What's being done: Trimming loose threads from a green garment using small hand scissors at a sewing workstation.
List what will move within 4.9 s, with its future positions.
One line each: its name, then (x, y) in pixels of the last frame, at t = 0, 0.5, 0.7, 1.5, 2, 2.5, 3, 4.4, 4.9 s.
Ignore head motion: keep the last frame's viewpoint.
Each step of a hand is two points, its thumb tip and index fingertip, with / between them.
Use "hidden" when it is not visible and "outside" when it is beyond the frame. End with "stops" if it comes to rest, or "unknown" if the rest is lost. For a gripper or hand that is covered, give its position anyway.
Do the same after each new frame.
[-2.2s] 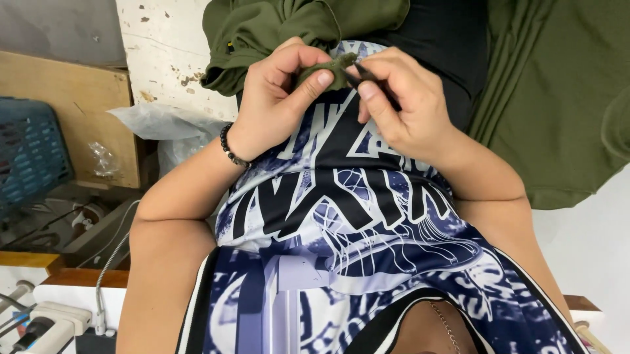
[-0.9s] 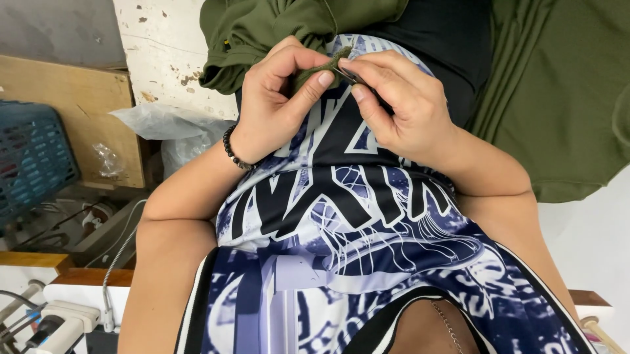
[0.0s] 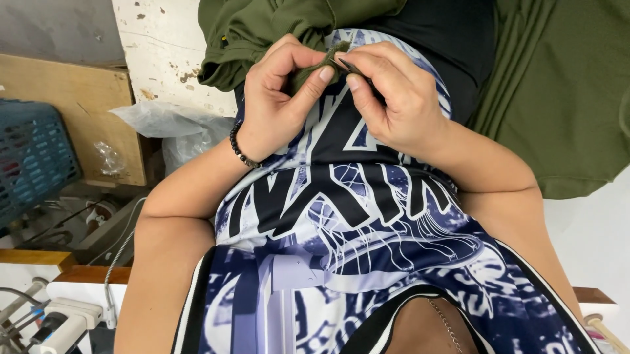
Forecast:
small black thread snips: (360, 76) (363, 78) (369, 71) (369, 74) (423, 47) (487, 14) (397, 50) (373, 74) (375, 70)
left hand: (328, 68)/(325, 67) (329, 65)/(327, 66) (329, 64)/(329, 66) (339, 70)/(333, 73) (340, 71)/(337, 71) (337, 72)/(336, 69) stops
right hand: (352, 75)/(342, 56) (353, 72)/(344, 57) (354, 69)/(344, 55) (358, 53)/(356, 75) (355, 71)/(356, 91) outside (373, 49)/(372, 28) (360, 76)/(351, 61) (360, 70)/(350, 56)

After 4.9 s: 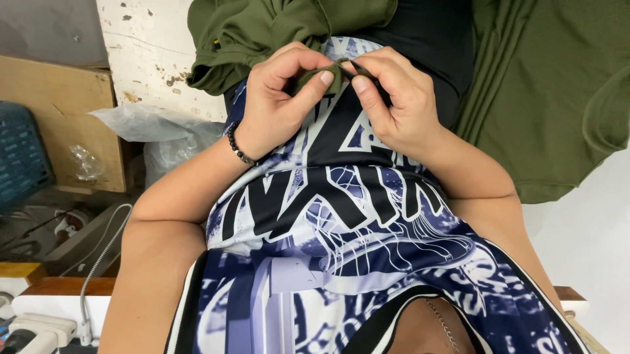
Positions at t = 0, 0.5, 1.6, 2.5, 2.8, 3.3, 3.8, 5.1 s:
olive green garment: (279, 29) (282, 29) (285, 30) (289, 30) (290, 30) (291, 32) (292, 31) (301, 13)
small black thread snips: (371, 79) (369, 81) (374, 93) (374, 91) (378, 90) (404, 54) (389, 84) (405, 6)
left hand: (329, 72)/(332, 73) (332, 72)/(333, 74) (333, 81)/(335, 76) (333, 81)/(335, 78) (335, 83)/(334, 82) (343, 86)/(338, 86) (351, 92)/(347, 88) (320, 73)/(302, 78)
right hand: (357, 79)/(347, 65) (354, 77)/(356, 83) (357, 90)/(350, 74) (358, 87)/(352, 72) (360, 86)/(354, 75) (399, 44)/(390, 60) (363, 90)/(360, 85) (381, 33)/(379, 29)

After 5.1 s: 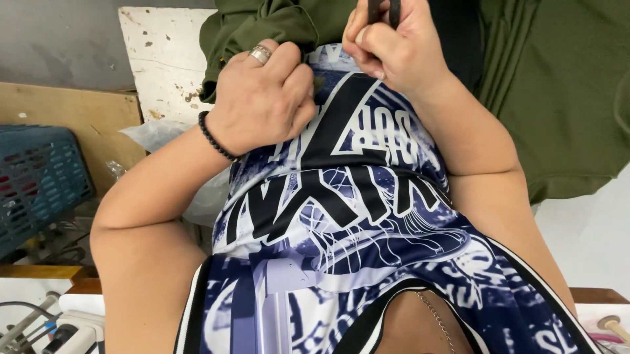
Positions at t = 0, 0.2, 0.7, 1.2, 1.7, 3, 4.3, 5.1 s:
olive green garment: (285, 28) (283, 29) (281, 29) (286, 21) (297, 36) (274, 35) (268, 44) (273, 49)
small black thread snips: (384, 10) (396, 5) (388, 8) (379, 11) (375, 3) hidden (356, 87) (375, 70)
left hand: (309, 81)/(292, 87) (326, 80)/(325, 52) (281, 80)/(267, 87) (267, 40)/(262, 42) (259, 44)/(256, 46) (318, 84)/(313, 63) (323, 81)/(320, 72) (338, 95)/(332, 86)
right hand: (365, 37)/(361, 34) (380, 24)/(379, 37) (386, 26)/(383, 37) (350, 38)/(342, 10) (340, 6)/(347, 25) outside (342, 89)/(333, 71) (380, 43)/(374, 62)

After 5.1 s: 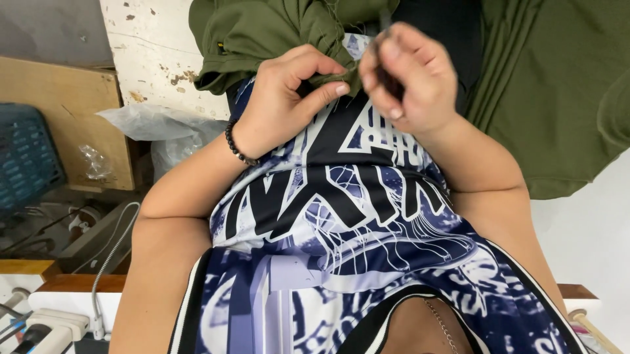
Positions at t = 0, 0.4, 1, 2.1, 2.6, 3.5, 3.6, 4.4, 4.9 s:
small black thread snips: (388, 61) (378, 83) (381, 74) (391, 49) (373, 79) (373, 84) (373, 84) (371, 82) (373, 79)
left hand: (346, 85)/(339, 75) (351, 90)/(330, 79) (328, 77)/(334, 79) (337, 80)/(335, 75) stops
right hand: (397, 32)/(387, 52) (355, 86)/(355, 71) (358, 74)/(363, 73) (355, 49)/(356, 50) (361, 78)/(352, 60) (361, 83)/(351, 65) (361, 83)/(351, 65) (357, 76)/(363, 96) (359, 79)/(356, 80)

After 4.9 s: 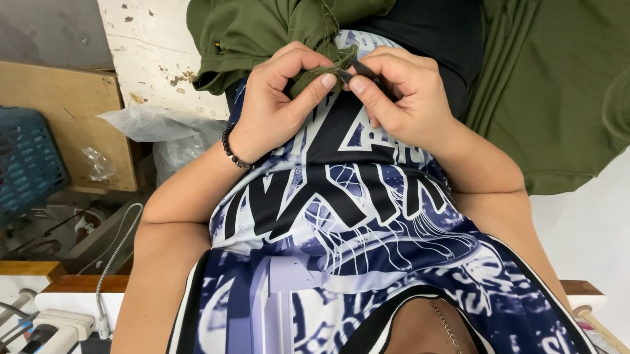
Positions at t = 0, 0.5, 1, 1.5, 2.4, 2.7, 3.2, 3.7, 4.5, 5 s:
small black thread snips: (368, 79) (366, 81) (386, 84) (379, 82) (434, 13) (406, 37) (443, 18) (376, 45) (391, 44) (379, 64)
left hand: (331, 76)/(332, 72) (333, 79)/(334, 75) (341, 88)/(332, 84) (343, 89)/(336, 84) (300, 59)/(302, 73) (322, 68)/(320, 78) (333, 84)/(327, 86) (323, 81)/(314, 51) (322, 73)/(326, 68) (335, 84)/(337, 73)
right hand: (354, 79)/(351, 80) (350, 82)/(349, 87) (362, 91)/(366, 72) (360, 76)/(364, 75) (396, 43)/(404, 44) (356, 67)/(357, 37) outside (337, 61)/(340, 52) (369, 52)/(363, 33) outside/(386, 19)

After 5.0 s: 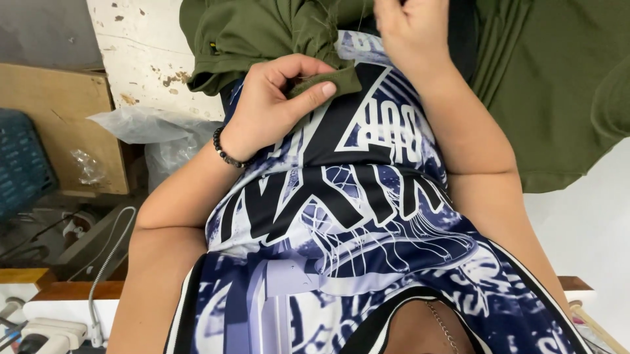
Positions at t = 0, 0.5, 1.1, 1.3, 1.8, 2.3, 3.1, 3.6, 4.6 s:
olive green garment: (271, 30) (269, 32) (274, 32) (274, 31) (277, 30) (274, 31) (276, 28) (274, 29) (284, 29)
small black thread snips: (377, 68) (367, 86) (366, 85) (366, 83) (381, 79) (367, 87) (365, 80) (419, 48) (378, 71)
left hand: (332, 87)/(335, 76) (325, 75)/(330, 68) (326, 82)/(327, 75) (328, 83)/(327, 75) (333, 85)/(332, 77) (328, 78)/(328, 74) (333, 83)/(332, 82) (340, 90)/(337, 88) (312, 86)/(315, 83)
right hand: outside/(383, 22) (355, 89)/(344, 69) (351, 85)/(342, 68) (353, 85)/(344, 73) (353, 73)/(352, 84) (354, 89)/(347, 67) (355, 81)/(355, 89) (401, 45)/(393, 55) (348, 71)/(352, 74)

